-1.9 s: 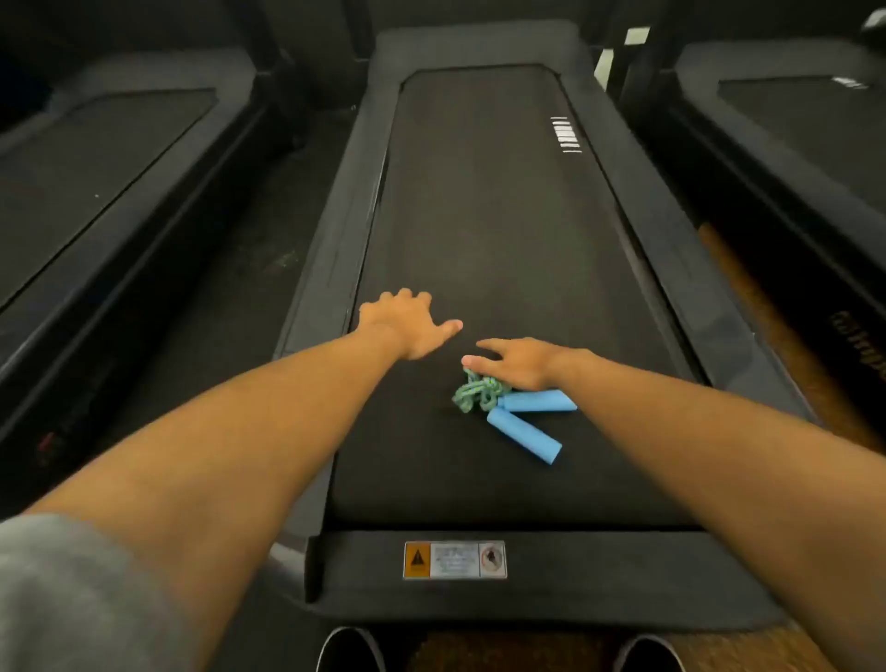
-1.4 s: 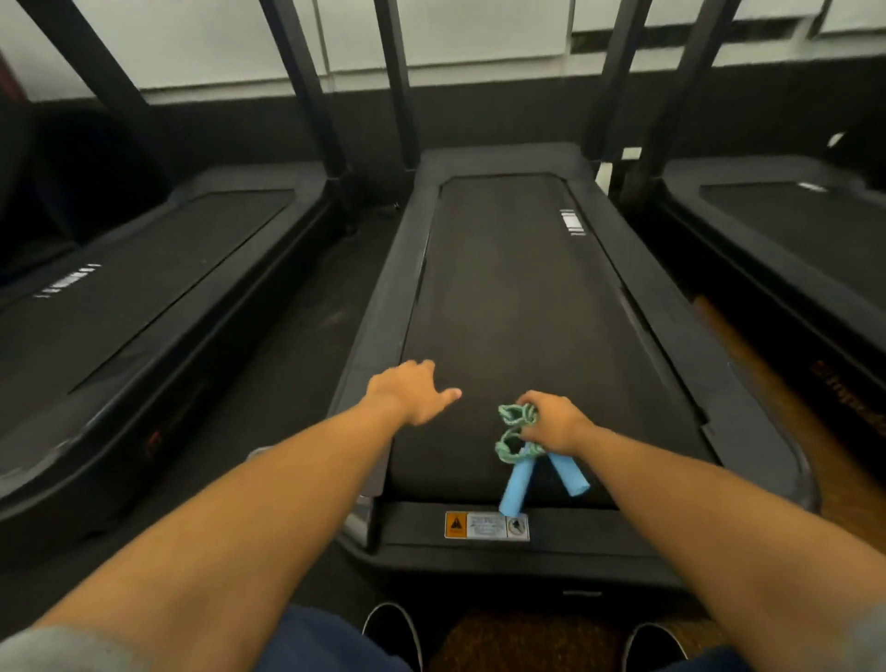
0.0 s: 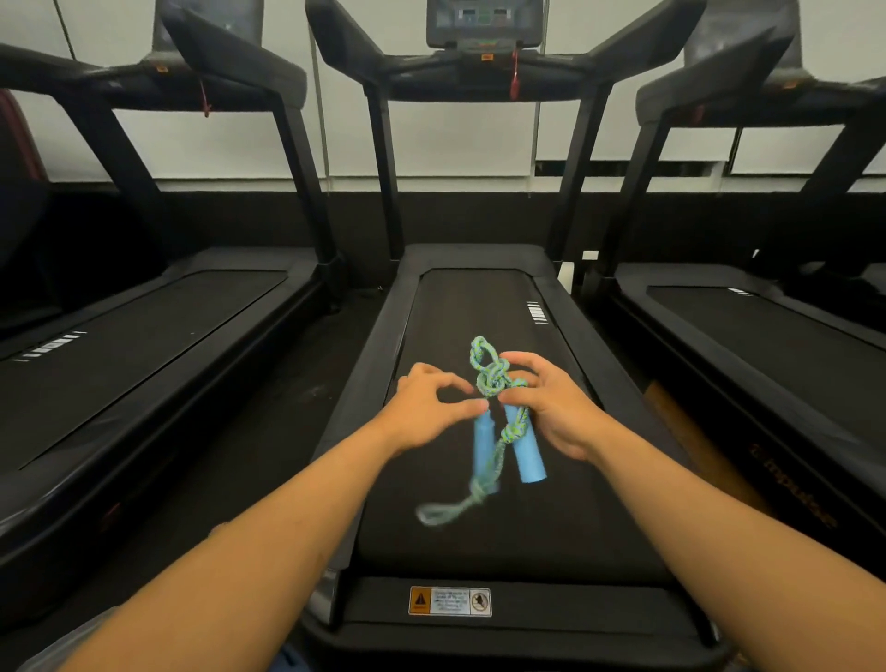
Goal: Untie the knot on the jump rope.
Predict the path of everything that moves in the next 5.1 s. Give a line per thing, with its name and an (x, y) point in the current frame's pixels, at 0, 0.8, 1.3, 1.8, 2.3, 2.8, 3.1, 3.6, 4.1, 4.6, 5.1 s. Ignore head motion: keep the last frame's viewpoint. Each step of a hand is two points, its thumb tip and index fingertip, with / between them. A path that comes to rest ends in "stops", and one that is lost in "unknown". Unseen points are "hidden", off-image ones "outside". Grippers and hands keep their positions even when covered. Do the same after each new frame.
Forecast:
green jump rope with blue handles: (498, 409) (488, 410) (473, 423) (483, 412) (479, 416) (476, 399) (472, 392) (476, 392) (483, 411) (468, 414) (473, 419)
left hand: (484, 401)/(477, 393) (478, 393)/(475, 387) (462, 401)/(467, 399) (459, 404)/(468, 406) (482, 391)/(464, 368) (469, 410)/(465, 400) (457, 398)/(454, 389) (468, 385)/(475, 377) (478, 395)/(469, 373) (458, 391)/(456, 393) (459, 392)/(459, 390)
right hand: (498, 402)/(494, 364) (490, 381)/(491, 363) (480, 403)/(476, 391) (497, 378)/(493, 387) (490, 384)/(494, 388) (486, 394)/(485, 396) (493, 387)/(486, 391) (497, 384)/(482, 377) (477, 392)/(473, 383) (488, 383)/(482, 394) (484, 384)/(478, 396)

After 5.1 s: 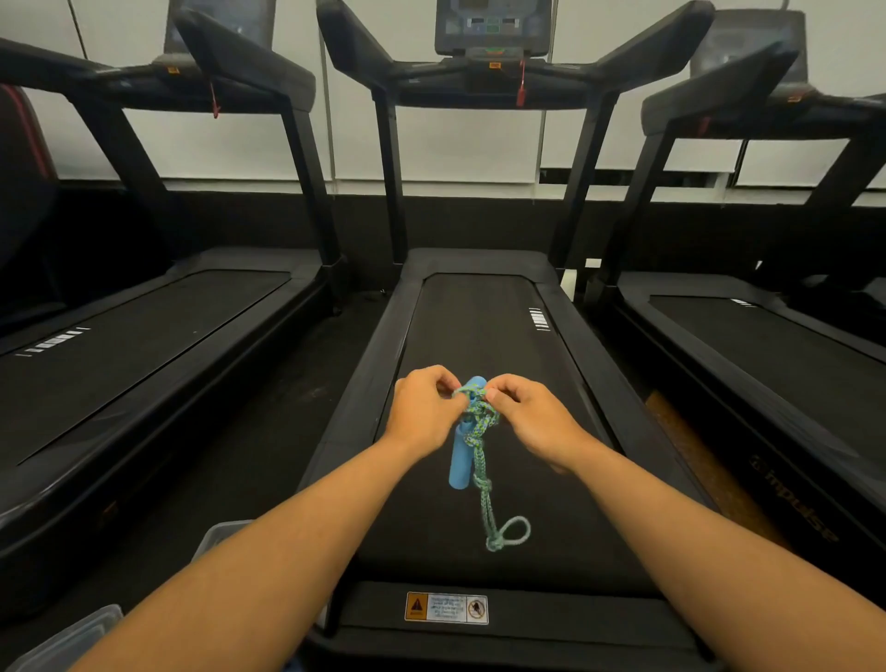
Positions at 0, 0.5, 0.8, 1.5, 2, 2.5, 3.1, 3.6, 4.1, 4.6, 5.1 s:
green jump rope with blue handles: (475, 424) (471, 422) (464, 421) (482, 418) (483, 424) (479, 409) (482, 396) (483, 400) (482, 408) (482, 422) (463, 404)
left hand: (460, 397)/(460, 395) (460, 393)/(470, 378) (460, 387)/(469, 378) (468, 386)/(471, 376) (486, 404)/(467, 384) (467, 378)/(466, 360) (429, 346)/(436, 353) (446, 405)/(434, 393) (480, 408)/(470, 394) (488, 383)/(497, 366) (453, 363)/(438, 358)
right hand: (486, 390)/(479, 401) (489, 374)/(483, 364) (492, 387)/(483, 385) (484, 388)/(479, 393) (478, 375)/(470, 372) (499, 375)/(478, 376) (515, 373)/(500, 372) (518, 365)/(504, 364) (522, 361)/(507, 359) (501, 365)/(486, 366) (492, 381)/(481, 380)

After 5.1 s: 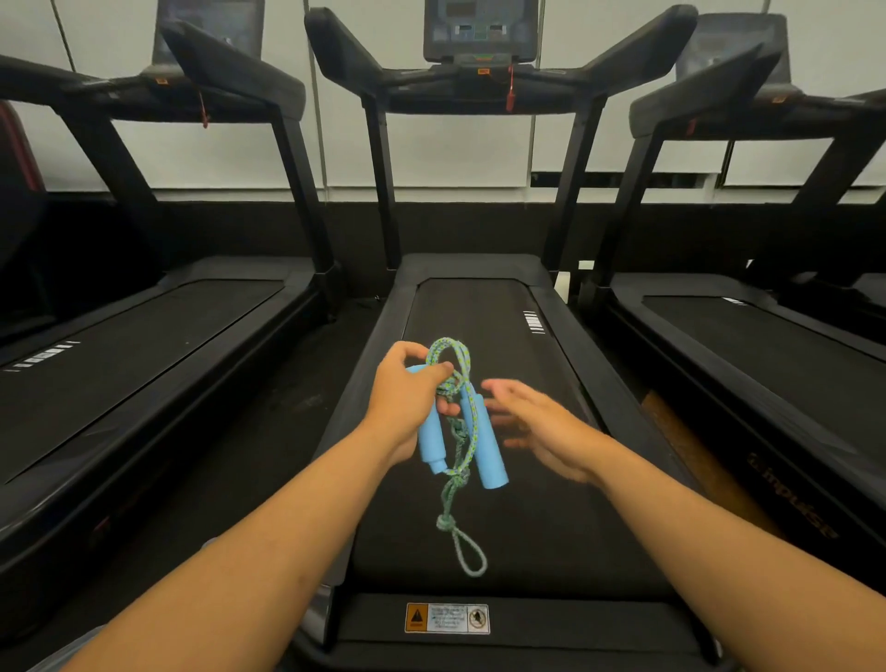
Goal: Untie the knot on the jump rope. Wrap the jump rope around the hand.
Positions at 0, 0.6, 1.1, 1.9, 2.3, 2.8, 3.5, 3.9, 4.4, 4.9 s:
green jump rope with blue handles: (458, 410) (452, 408) (457, 419) (484, 394) (473, 418) (494, 410) (460, 403) (484, 381) (475, 381) (475, 383)
left hand: (448, 369)/(432, 364) (447, 367)/(437, 367) (476, 393)/(469, 389) (433, 340)/(434, 351) (463, 396)/(462, 403) (472, 424)/(460, 442) (455, 371)/(460, 362) (453, 369)/(456, 370) (464, 371)/(464, 371) (463, 371)/(467, 379)
right hand: (487, 386)/(476, 385) (488, 402)/(478, 398) (494, 381)/(478, 383) (527, 371)/(520, 375) (517, 352)/(507, 361) (510, 315)/(498, 329) (505, 330)/(494, 345) (497, 342)/(485, 359) (485, 364)/(475, 367) (481, 380)/(480, 372)

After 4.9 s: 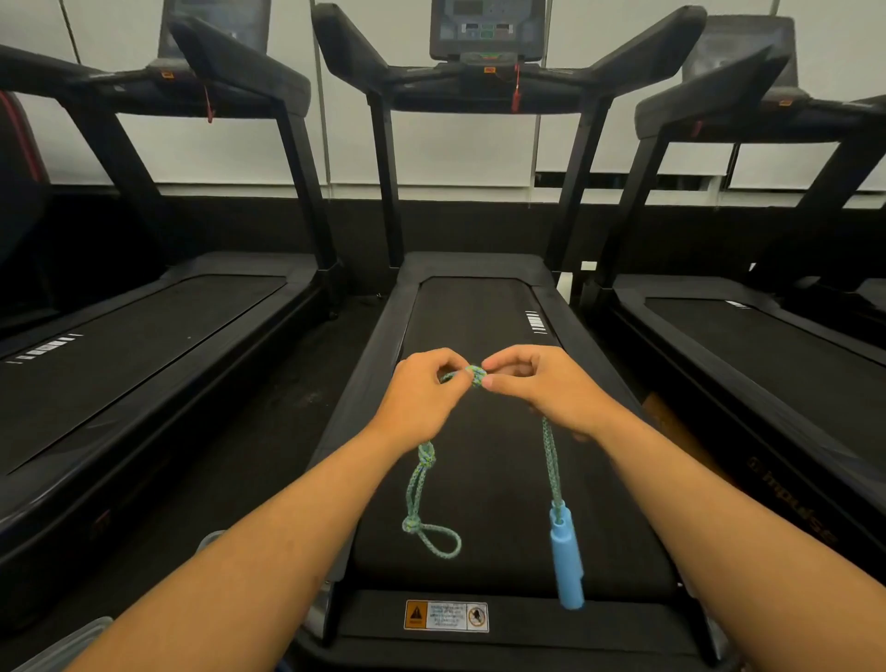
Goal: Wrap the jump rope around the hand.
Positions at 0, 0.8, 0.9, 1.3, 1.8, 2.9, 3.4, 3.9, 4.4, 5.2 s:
green jump rope with blue handles: (479, 381) (475, 380) (480, 376) (477, 385) (483, 374) (480, 381) (473, 383) (488, 427) (477, 404) (493, 417)
left hand: (468, 369)/(471, 377) (465, 361)/(475, 380) (468, 370)/(475, 358) (471, 384)/(482, 377) (476, 375)/(471, 374) (456, 379)/(454, 375) (438, 358)/(441, 356) (470, 385)/(473, 384) (427, 365)/(430, 376) (494, 402)/(508, 371)
right hand: (486, 379)/(484, 370) (484, 371)/(485, 374) (494, 365)/(493, 368) (484, 378)/(480, 380) (499, 360)/(495, 369) (499, 369)/(490, 384) (504, 372)/(501, 385) (495, 375)/(495, 394) (513, 373)/(512, 390) (502, 386)/(498, 401)

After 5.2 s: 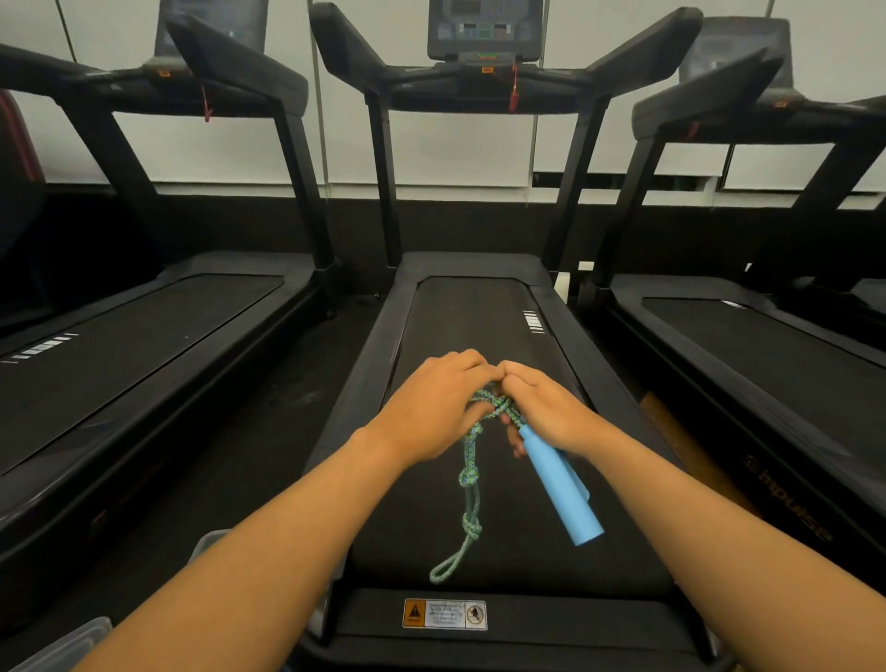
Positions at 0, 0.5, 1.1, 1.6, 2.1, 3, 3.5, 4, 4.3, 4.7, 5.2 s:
green jump rope with blue handles: (491, 416) (487, 419) (463, 414) (469, 418) (444, 407) (460, 414) (459, 414) (464, 429) (464, 422) (470, 428) (444, 382)
left hand: (492, 401)/(506, 369) (480, 375)/(473, 380) (454, 343)/(459, 354) (433, 355)/(446, 349) (396, 318)/(407, 335) (483, 394)/(453, 369) (470, 342)/(445, 363) (499, 379)/(483, 372) (467, 330)/(456, 388) (485, 434)/(447, 422) (387, 295)/(405, 313)
right hand: (500, 385)/(496, 400) (511, 380)/(518, 396) (481, 401)/(463, 418) (492, 383)/(489, 394) (494, 393)/(469, 408) (493, 369)/(488, 377) (502, 353)/(496, 368) (502, 376)/(490, 377) (507, 380)/(501, 384) (514, 374)/(511, 376) (492, 380)/(481, 392)

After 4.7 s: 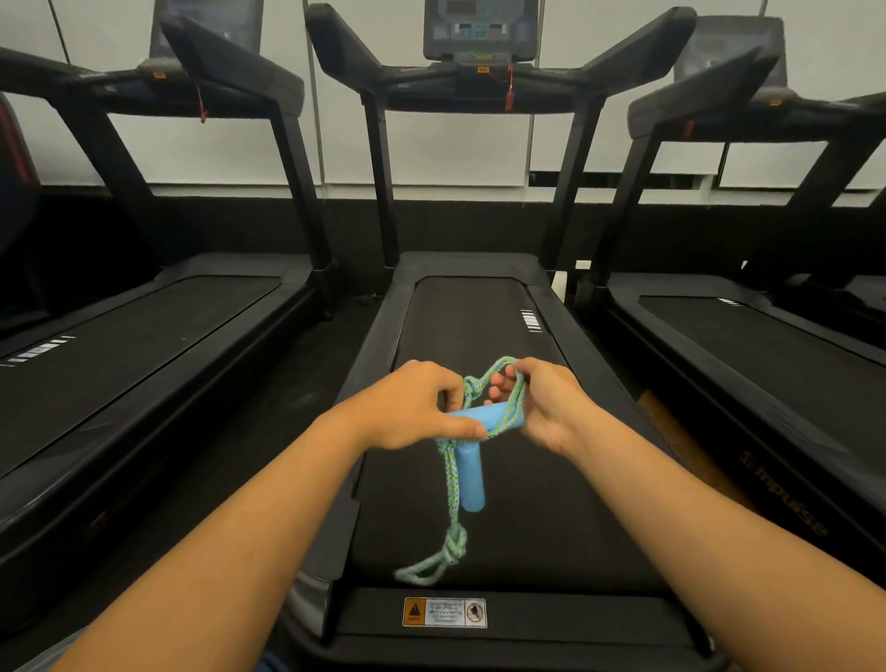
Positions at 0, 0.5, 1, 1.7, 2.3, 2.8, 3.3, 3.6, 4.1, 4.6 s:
green jump rope with blue handles: (468, 427) (441, 381) (444, 381) (475, 420) (481, 413) (487, 434) (494, 435) (471, 369) (485, 391) (483, 417)
left hand: (483, 432)/(445, 421) (384, 295)/(402, 312) (424, 335)/(406, 347) (469, 376)/(453, 398) (446, 391)/(444, 415) (472, 427)/(471, 446) (479, 384)/(483, 371) (457, 360)/(468, 348) (470, 366)/(476, 362) (470, 367)/(477, 345)
right hand: (512, 373)/(508, 375) (489, 379)/(479, 391) (473, 385)/(461, 390) (522, 366)/(512, 375) (512, 321)/(495, 333) (481, 312)/(465, 321) (502, 311)/(490, 318) (497, 335)/(484, 342) (481, 362)/(482, 353) (487, 368)/(483, 370)

